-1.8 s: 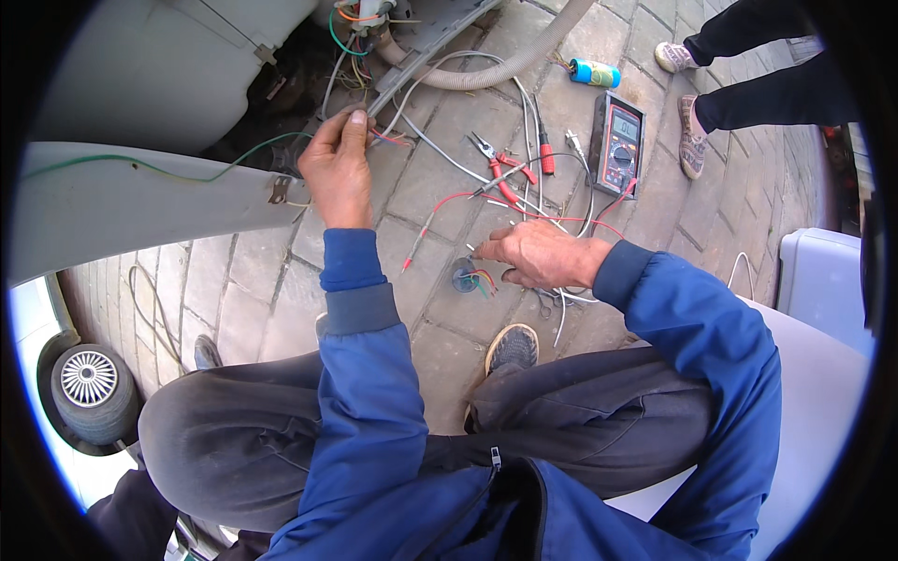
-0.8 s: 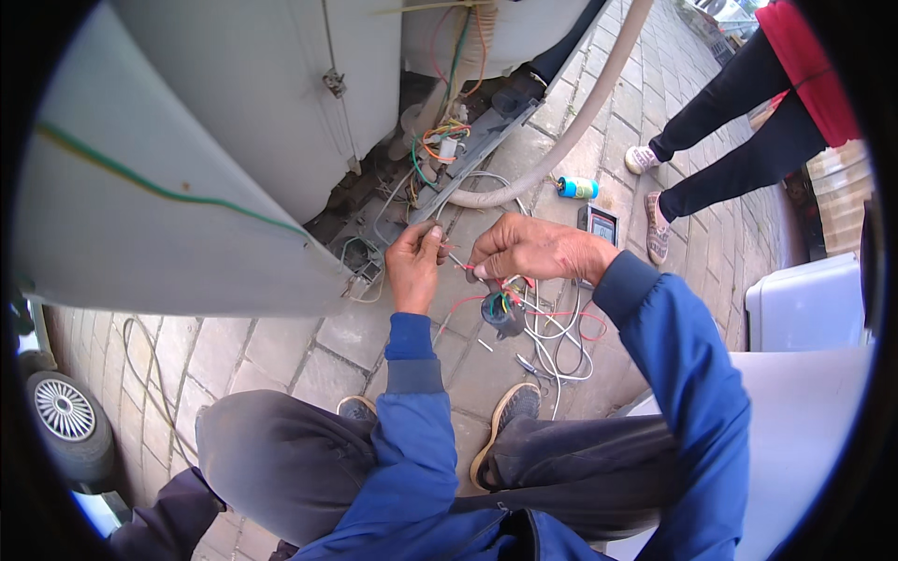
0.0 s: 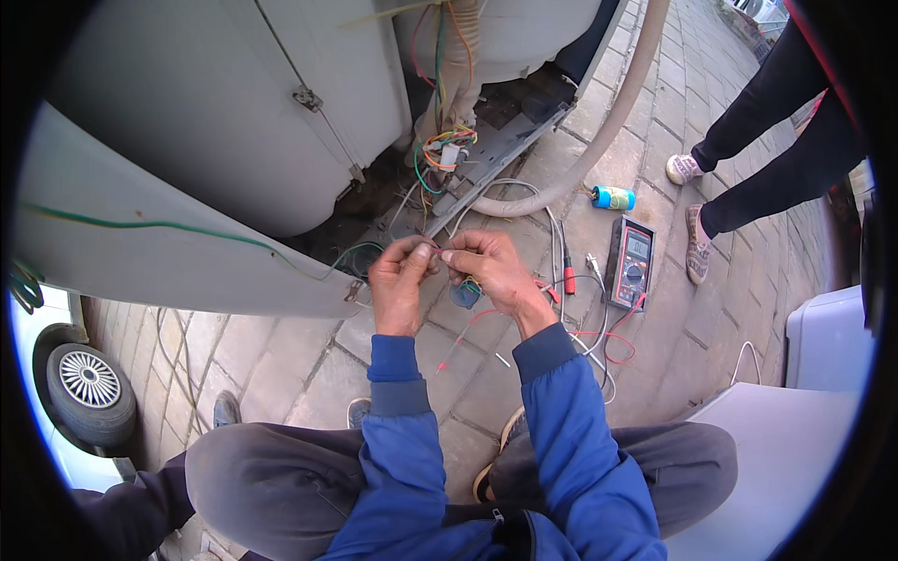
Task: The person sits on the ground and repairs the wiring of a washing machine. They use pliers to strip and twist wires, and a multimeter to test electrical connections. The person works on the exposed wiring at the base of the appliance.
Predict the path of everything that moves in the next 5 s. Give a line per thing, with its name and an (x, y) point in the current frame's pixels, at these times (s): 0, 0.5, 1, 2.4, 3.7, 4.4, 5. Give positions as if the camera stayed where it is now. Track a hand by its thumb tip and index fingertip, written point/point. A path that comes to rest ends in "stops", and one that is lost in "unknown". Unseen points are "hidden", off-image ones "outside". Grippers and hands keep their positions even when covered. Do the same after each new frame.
black cylindrical capacitor with coloured leads: (466, 292) (475, 271) (503, 298) (517, 317) (475, 299) (484, 300) (481, 281)
metal scissors: (554, 392) (554, 392) (554, 392) (556, 241) (540, 270) (527, 278) (528, 281)
left hand: (423, 247)/(423, 237) (443, 236)/(445, 226) (522, 262)/(520, 265) (512, 248)/(524, 251) (483, 251)/(484, 245) (486, 260)/(485, 250) (507, 273)/(490, 266)
right hand: (448, 253)/(445, 257) (485, 239)/(482, 240) (518, 250)/(521, 238) (579, 256)/(568, 259) (564, 308)/(559, 287) (566, 312)/(560, 286) (570, 313)/(560, 290)

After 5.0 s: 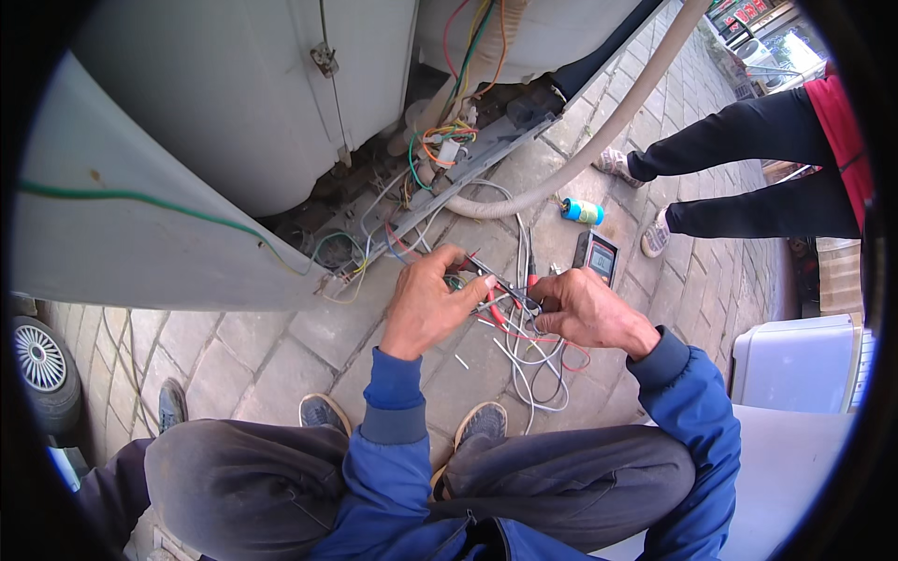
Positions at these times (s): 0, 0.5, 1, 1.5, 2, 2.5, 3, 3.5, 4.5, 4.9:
black cylindrical capacitor with coloured leads: (455, 285) (460, 279) (468, 282) (472, 271) (457, 281) (461, 277) (462, 276) (468, 273) (473, 287) (464, 301)
metal scissors: (511, 290) (509, 302) (507, 302) (521, 292) (507, 283) (508, 287) (508, 288) (510, 291) (528, 303) (519, 359)
left hand: (486, 279)/(466, 269) (495, 272)/(459, 282) (492, 270)/(451, 285) (463, 250)/(448, 270) (458, 249)/(464, 243) (459, 250)/(466, 247) (457, 252)/(466, 245) (457, 253)/(469, 257) (456, 252)/(467, 250) (469, 270)/(471, 271)
right hand: (545, 324)/(535, 300) (524, 339)/(524, 330) (524, 337)/(524, 332) (516, 319)/(521, 308) (533, 322)/(540, 300) (532, 321)/(532, 299) (532, 323)/(531, 301) (535, 318)/(530, 295) (546, 333)/(550, 311) (548, 367)/(541, 362)

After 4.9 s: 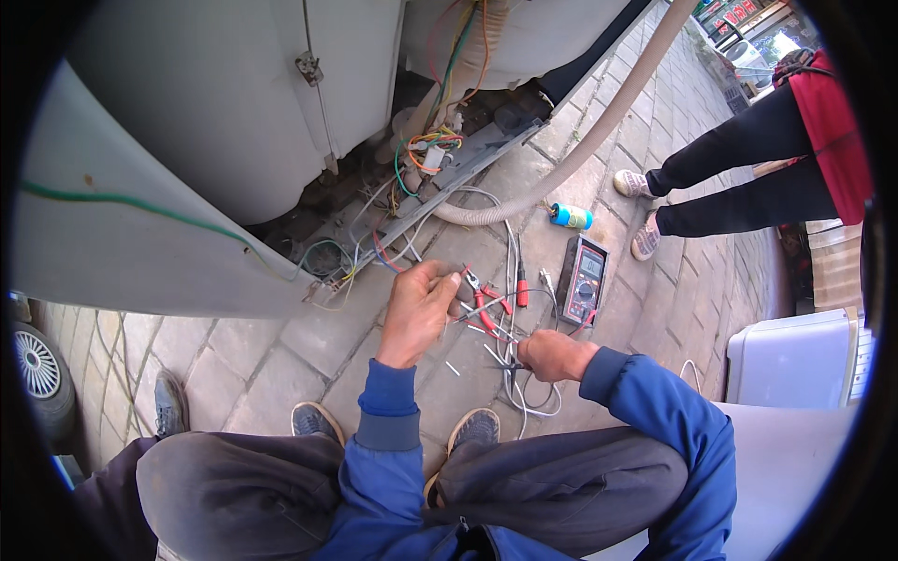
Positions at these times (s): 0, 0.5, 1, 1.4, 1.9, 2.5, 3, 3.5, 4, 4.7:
black cylindrical capacitor with coloured leads: (452, 307) (469, 318) (468, 329) (467, 339) (465, 350) (481, 328) (482, 330) (480, 313) (491, 321) (476, 313)
metal scissors: (509, 365) (500, 398) stops
left hand: (456, 276)/(459, 278) (476, 297)/(480, 300) (498, 304)/(502, 301) (504, 299)/(503, 294) (478, 317)/(482, 322) (484, 300)/(489, 303) (479, 306)/(484, 308) (469, 279)/(475, 277) (475, 283)/(483, 274) (397, 280)/(392, 257)
right hand: (539, 372)/(532, 367) (502, 315)/(493, 287) (516, 307)/(515, 303) (524, 302)/(525, 294) (577, 278)/(569, 273) (496, 301)/(489, 288) (541, 250)/(539, 252) (564, 210)/(555, 201) (496, 293)/(490, 293) (475, 296)/(469, 296)

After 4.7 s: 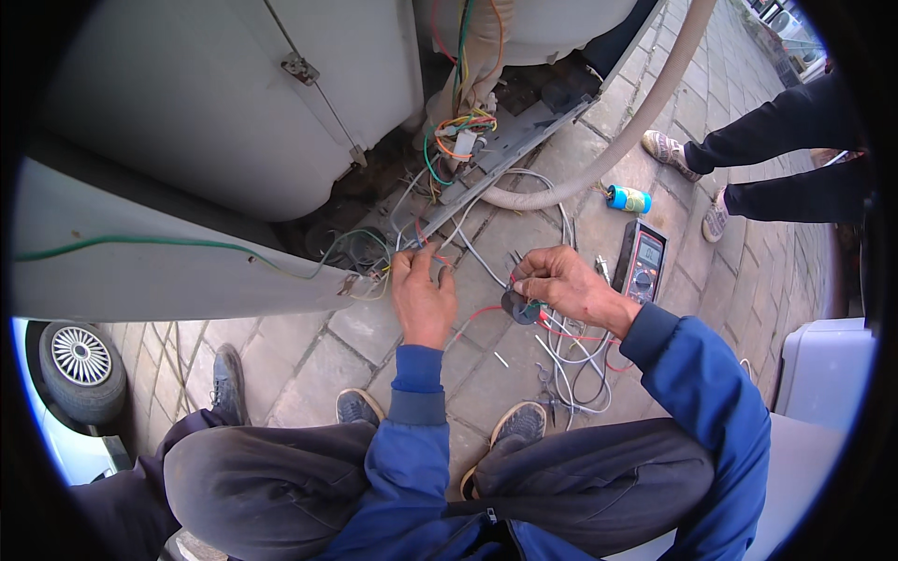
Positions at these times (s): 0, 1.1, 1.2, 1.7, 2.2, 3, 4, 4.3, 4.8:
black cylindrical capacitor with coloured leads: (522, 306) (489, 264) (487, 264) (475, 271) (475, 268) (464, 257) (477, 272) (479, 277) (483, 279)
red and blue washing machine wires: (427, 248) (445, 229) (444, 229) (451, 239) (455, 238) (437, 237) (449, 244) stops
left hand: (443, 269)/(436, 246) (443, 233)/(444, 226) (443, 233)/(444, 226) (453, 241)/(452, 233) (454, 244)/(455, 236) (441, 243)/(440, 238) (449, 249)/(445, 244) stops
right hand: (521, 288)/(515, 287) (478, 232)/(479, 241) (477, 232)/(479, 242) (473, 232)/(474, 249) (465, 241)/(468, 247) (480, 212)/(476, 220) (473, 240)/(474, 248) (471, 243)/(477, 256) (472, 244)/(478, 257)

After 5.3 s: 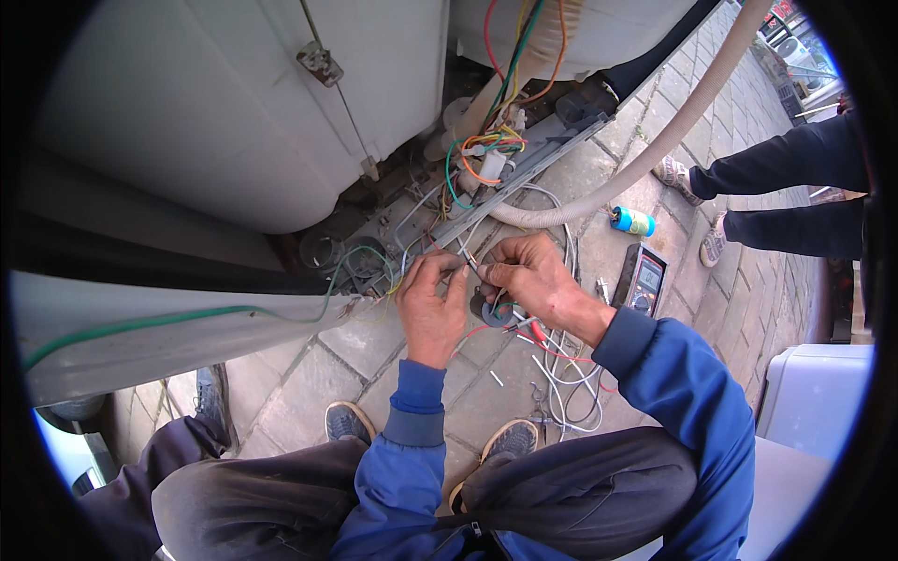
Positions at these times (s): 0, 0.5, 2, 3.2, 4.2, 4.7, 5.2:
black cylindrical capacitor with coloured leads: (491, 306) (492, 296) (497, 308) (495, 310) (493, 306) (508, 233) (509, 311)
red and blue washing machine wires: (464, 262) (468, 266) (474, 272) (473, 281) (478, 272) (469, 271) (477, 283)
left hand: (462, 271)/(456, 263) (466, 271)/(464, 263) (478, 275)/(473, 255) (470, 289)/(473, 283) (474, 278)/(476, 271) (473, 284)/(477, 283) (470, 285)/(472, 282)
right hand: (485, 270)/(486, 282) (485, 270)/(488, 280) (496, 273)/(492, 277) (493, 278)/(493, 286) (493, 270)/(491, 279) (495, 300)/(489, 287) (490, 280)/(490, 294)

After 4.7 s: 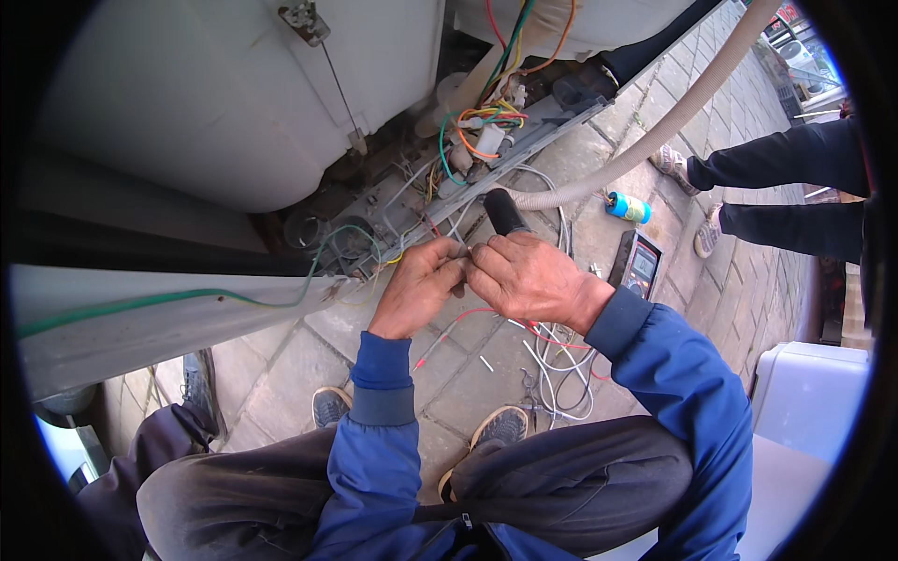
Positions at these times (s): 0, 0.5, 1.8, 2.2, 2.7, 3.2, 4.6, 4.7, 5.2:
black cylindrical capacitor with coloured leads: (504, 213) (503, 295) (486, 281) (491, 284) (505, 226) (500, 301) (497, 235) (481, 245) (490, 258)
red and blue washing machine wires: (462, 252) (470, 265) (469, 260) (465, 254) (466, 255) (469, 263) (474, 261) stops
left hand: (466, 266)/(470, 265) (462, 267)/(465, 264) (465, 265)/(466, 265) (468, 259)/(466, 247) (465, 269)/(465, 263) (471, 270)/(467, 259) (467, 267)/(473, 269) stops
right hand: (489, 283)/(483, 269) (484, 262)/(484, 277) (489, 272)/(490, 268) (488, 261)/(489, 266) (491, 269)/(492, 265) (488, 262)/(489, 270) (496, 276)/(489, 267) (498, 266)/(494, 266) (489, 267)/(488, 280)

